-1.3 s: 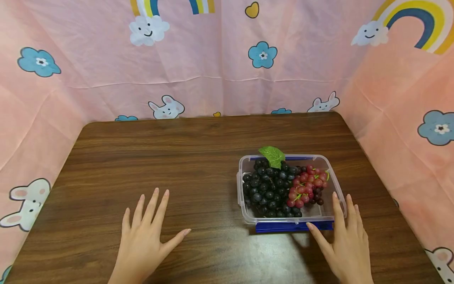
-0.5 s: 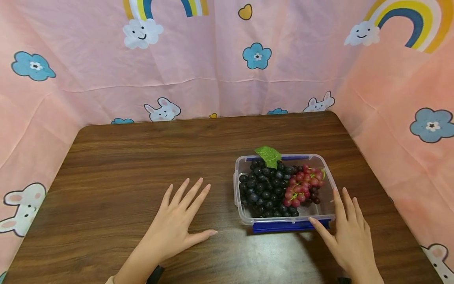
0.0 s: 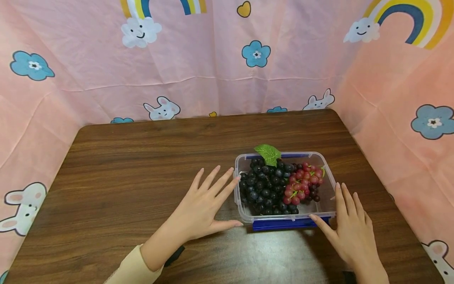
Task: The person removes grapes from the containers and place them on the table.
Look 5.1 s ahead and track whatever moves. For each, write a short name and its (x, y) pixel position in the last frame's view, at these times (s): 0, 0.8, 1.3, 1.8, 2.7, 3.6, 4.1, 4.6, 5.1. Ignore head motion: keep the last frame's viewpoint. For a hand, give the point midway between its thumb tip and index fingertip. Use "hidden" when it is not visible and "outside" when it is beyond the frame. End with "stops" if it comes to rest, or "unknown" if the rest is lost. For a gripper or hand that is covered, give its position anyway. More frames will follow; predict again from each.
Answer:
light red grape bunch: (302, 183) (302, 183) (302, 183) (302, 183) (307, 180) (290, 171) (262, 156) (228, 145) (198, 142)
left hand: (234, 200) (290, 194) (301, 192) (298, 188) (299, 181) (282, 168) (253, 152) (220, 143) (189, 141)

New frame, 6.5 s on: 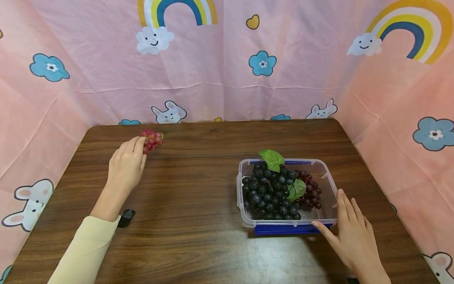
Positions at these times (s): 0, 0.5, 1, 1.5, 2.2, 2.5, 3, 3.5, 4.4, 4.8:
light red grape bunch: (146, 147) (142, 151) (141, 157) (138, 162) stops
left hand: (137, 145) (134, 149) (133, 156) (133, 164) (134, 170) (140, 175) (158, 182) (184, 184) (227, 186) (246, 191)

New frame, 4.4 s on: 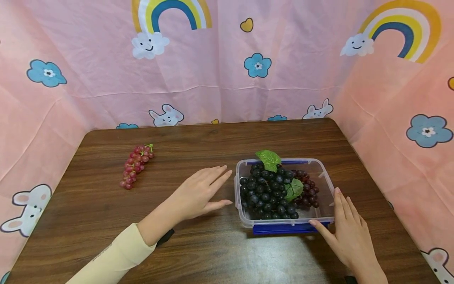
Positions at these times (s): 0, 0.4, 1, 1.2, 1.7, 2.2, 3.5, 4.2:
large black grape bunch with leaves: (268, 191) (268, 191) (268, 191) (268, 191) (271, 191) (272, 189) (276, 188) (279, 184)
left hand: (224, 187) (243, 191) (257, 199) (257, 199) (258, 198) (266, 196) (264, 194) (264, 187)

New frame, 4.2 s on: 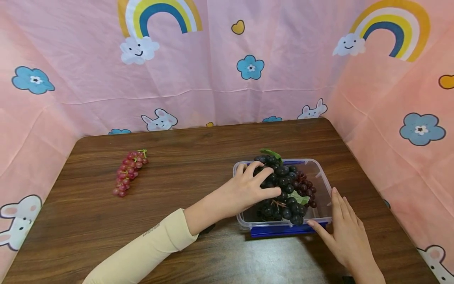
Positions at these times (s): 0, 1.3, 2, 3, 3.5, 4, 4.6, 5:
large black grape bunch with leaves: (275, 187) (273, 169) (264, 158) (228, 147) (210, 144) (202, 143) stops
left hand: (261, 190) (256, 167) (245, 157) (212, 152) (194, 149) (188, 148) (188, 144) (190, 143)

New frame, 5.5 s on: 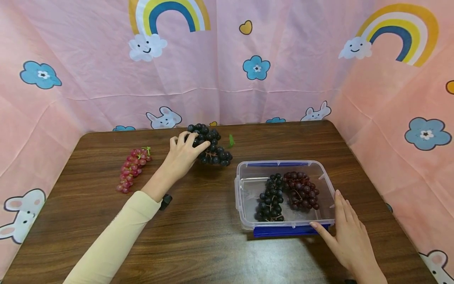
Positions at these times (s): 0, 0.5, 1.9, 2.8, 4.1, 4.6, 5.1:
large black grape bunch with leaves: (206, 146) (202, 152) (199, 160) stops
left hand: (196, 148) (194, 155) (202, 165) (203, 168) (205, 195) (222, 195) (242, 195)

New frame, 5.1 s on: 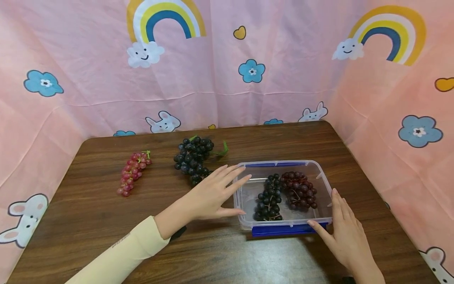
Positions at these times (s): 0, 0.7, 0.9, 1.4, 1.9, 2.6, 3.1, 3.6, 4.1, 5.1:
small black grape bunch: (270, 199) (270, 199) (270, 199) (270, 199) (270, 199) (270, 199) (273, 199) (275, 198) (275, 196) (273, 181)
left hand: (240, 195) (269, 196) (272, 197) (273, 199) (266, 201) (266, 218) (269, 216) (271, 209) (275, 201) (269, 183)

